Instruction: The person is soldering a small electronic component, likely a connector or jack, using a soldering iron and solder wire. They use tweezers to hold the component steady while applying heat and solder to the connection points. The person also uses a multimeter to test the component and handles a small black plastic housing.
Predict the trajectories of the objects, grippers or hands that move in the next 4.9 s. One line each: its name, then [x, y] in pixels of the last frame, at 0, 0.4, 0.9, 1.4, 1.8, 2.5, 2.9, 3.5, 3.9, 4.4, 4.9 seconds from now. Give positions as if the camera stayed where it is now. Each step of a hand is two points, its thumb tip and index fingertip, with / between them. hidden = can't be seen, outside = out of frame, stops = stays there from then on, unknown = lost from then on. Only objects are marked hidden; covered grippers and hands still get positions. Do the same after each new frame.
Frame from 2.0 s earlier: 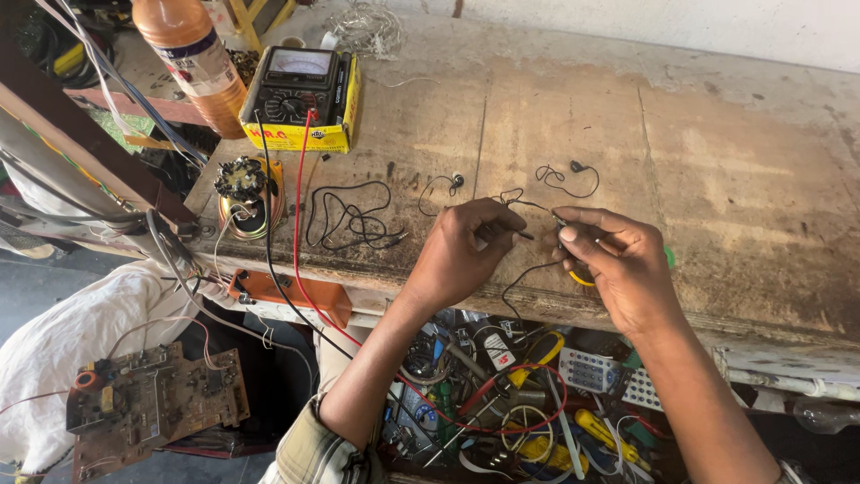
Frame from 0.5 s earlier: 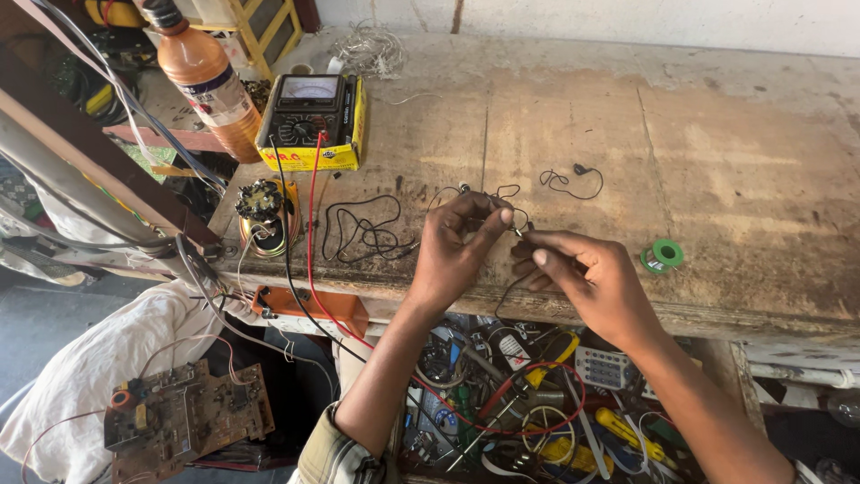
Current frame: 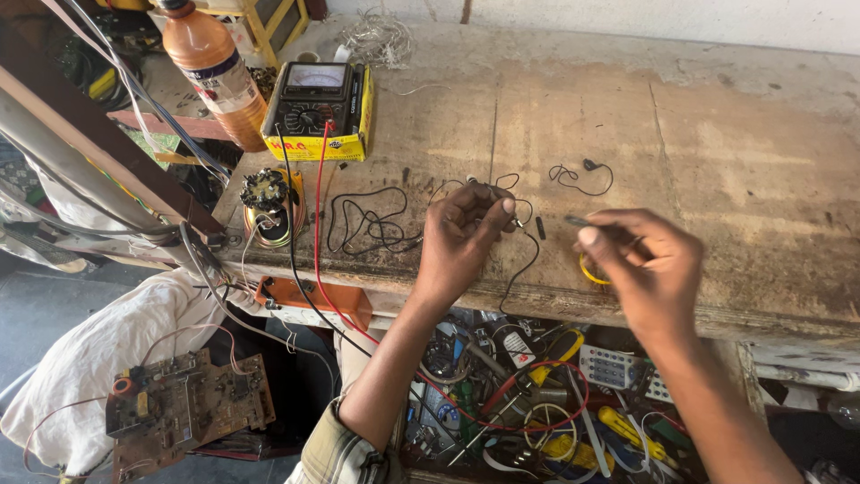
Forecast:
black wired earphones with inline circuit module: [516, 223] [518, 224] [528, 226] [532, 227] [533, 230] [548, 227] [554, 231] [548, 224] [547, 226] [543, 222] [533, 230]
yellow-handled wire cutters: [589, 255] [592, 252] [571, 244] [566, 236] [566, 232] [563, 222] [580, 242] [569, 222] [563, 221] [556, 219] [559, 233]
left hand: [509, 204]/[510, 208] [515, 207]/[515, 202] [533, 230]/[528, 191] [532, 249]/[532, 184] [535, 251]/[536, 187] [548, 255]/[549, 197] [550, 253]/[552, 207] [545, 250]/[551, 208] [540, 244]/[548, 205] [535, 232]/[539, 213] [527, 224]/[528, 219]
right hand: [589, 234]/[591, 222] [599, 238]/[606, 213] [559, 258]/[564, 218] [567, 257]/[569, 211] [567, 254]/[572, 209] [557, 241]/[564, 200] [565, 236]/[579, 195] [555, 238]/[571, 197] [565, 232]/[571, 197] [563, 233]/[562, 199] [555, 245]/[563, 209]

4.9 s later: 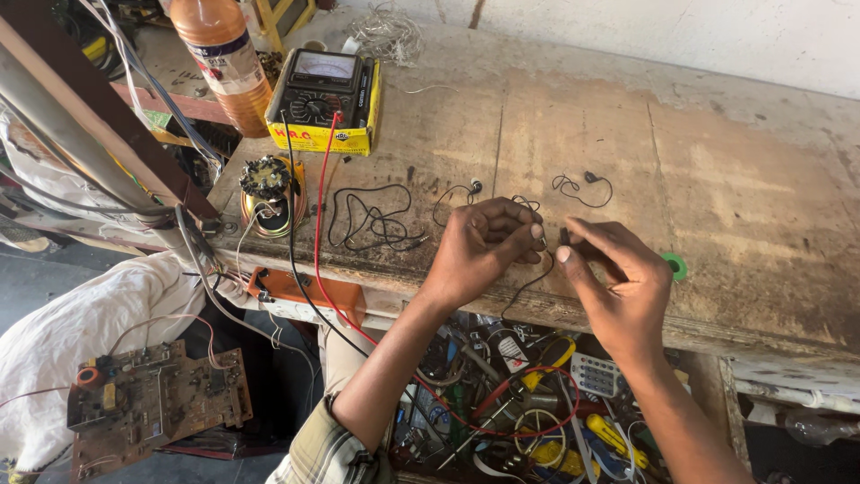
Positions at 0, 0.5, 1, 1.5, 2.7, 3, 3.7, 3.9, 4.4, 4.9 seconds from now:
yellow-handled wire cutters: [567, 242] [574, 268] [576, 266] [580, 269] [584, 269] [590, 273] [585, 261] hidden hidden hidden
left hand: [534, 232]/[535, 226] [526, 223]/[525, 225] [524, 220]/[525, 227] [521, 214]/[527, 227] [530, 219]/[530, 224] [527, 218]/[528, 220] [531, 220]/[528, 219] [532, 222]/[529, 219] [529, 225]/[527, 211] [535, 238]/[538, 224]
right hand: [562, 254]/[572, 219] [546, 255]/[554, 239] [559, 251]/[568, 238] [544, 247]/[548, 239] [546, 249]/[552, 236] [547, 252]/[552, 235] [553, 253]/[555, 233] [551, 252]/[553, 235] [555, 251]/[555, 235] [550, 256]/[557, 229]

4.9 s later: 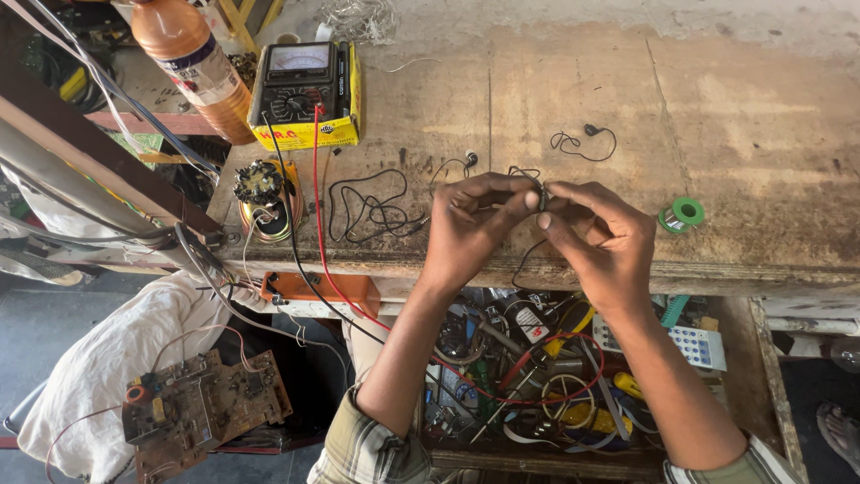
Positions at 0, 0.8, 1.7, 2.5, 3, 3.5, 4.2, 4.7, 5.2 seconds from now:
left hand: [529, 202]/[530, 188] [538, 215]/[543, 187] [541, 214]/[545, 187] [538, 214]/[543, 196] [527, 205]/[532, 191] [521, 205]/[534, 191] [516, 195]/[527, 183] stops
right hand: [546, 219]/[550, 190] [556, 206]/[561, 179] [558, 203]/[567, 176] [560, 203]/[569, 178] [556, 205]/[569, 178] [563, 195]/[563, 176] [544, 209]/[546, 192] [540, 211]/[543, 197] [541, 210]/[538, 196]

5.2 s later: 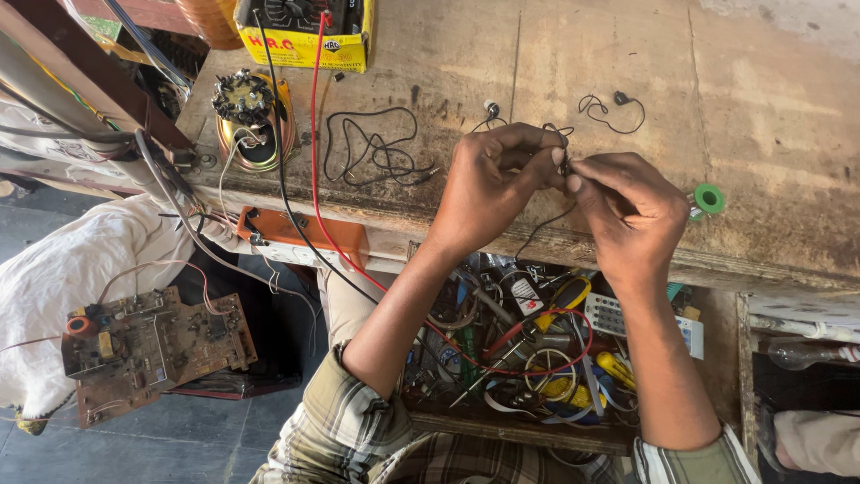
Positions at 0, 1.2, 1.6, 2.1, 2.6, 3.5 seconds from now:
black wired earphones with inline circuit module: [564, 165] [579, 166] stops
left hand: [555, 156]/[560, 145] [570, 177]/[574, 158] [567, 176]/[573, 155] [569, 175]/[571, 158] [567, 178]/[565, 162] [563, 164]/[562, 161]
right hand: [576, 179]/[577, 161] [588, 180]/[595, 163] [593, 178]/[599, 160] [592, 180]/[599, 162] [588, 183]/[597, 165] [587, 187]/[593, 166]

